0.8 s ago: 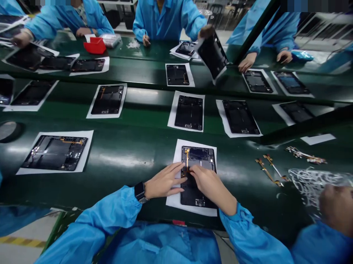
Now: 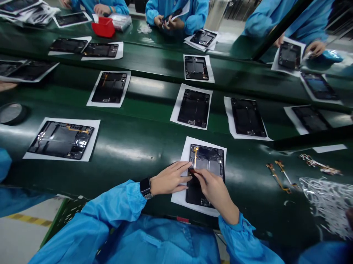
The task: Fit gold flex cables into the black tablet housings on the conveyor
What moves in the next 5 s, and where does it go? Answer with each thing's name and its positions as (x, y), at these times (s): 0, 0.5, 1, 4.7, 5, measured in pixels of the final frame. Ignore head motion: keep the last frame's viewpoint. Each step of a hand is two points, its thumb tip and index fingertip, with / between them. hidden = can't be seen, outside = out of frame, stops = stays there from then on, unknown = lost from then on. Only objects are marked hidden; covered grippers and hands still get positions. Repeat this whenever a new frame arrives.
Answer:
black tablet housing on white sheet: (206, 176) (206, 175) (207, 177) (184, 112) (177, 107)
gold flex cable: (195, 158) (195, 157) (196, 158) (171, 105) (167, 98)
gold flex cable: (277, 179) (277, 179) (277, 179) hidden (252, 200)
left hand: (188, 189)/(192, 178) (188, 188)/(191, 179) (188, 188)/(192, 178) (166, 108)/(162, 110) (167, 99)/(163, 100)

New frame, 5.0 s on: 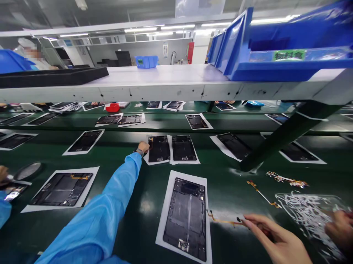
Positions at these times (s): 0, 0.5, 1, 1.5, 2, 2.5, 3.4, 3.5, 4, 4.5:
black tablet housing on white sheet: (159, 149) (137, 141) stops
gold flex cable: (151, 144) (131, 137) stops
gold flex cable: (226, 221) (213, 208) (182, 187) (179, 187) (178, 190) (178, 188) (179, 189) (179, 189) (179, 187) (178, 189)
left hand: (152, 144)/(150, 145) (169, 156)/(170, 154) (173, 200)/(177, 195) (175, 197)/(177, 197) (176, 200)/(178, 200) (175, 200)/(179, 199) (177, 203)/(179, 203) (177, 203)/(179, 203) (176, 204)/(180, 198) (173, 213)/(177, 205)
right hand: (246, 223)/(244, 218) (219, 208)/(214, 206) (183, 181)/(182, 183) (180, 182)/(180, 179) (179, 183)/(183, 177) (179, 181)/(182, 176) (182, 182)/(184, 176) (181, 182)/(184, 176) (192, 184)/(187, 184) (187, 201)/(186, 201)

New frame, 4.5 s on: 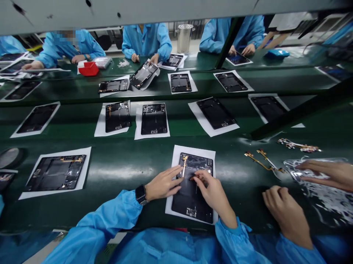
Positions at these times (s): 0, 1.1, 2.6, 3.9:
left hand: (180, 188)/(183, 180) (176, 189)/(180, 181) (176, 192)/(180, 184) (186, 152)/(185, 151)
right hand: (195, 177)/(194, 176) (184, 179)/(184, 181) (186, 179)/(186, 182) (203, 174)/(201, 172)

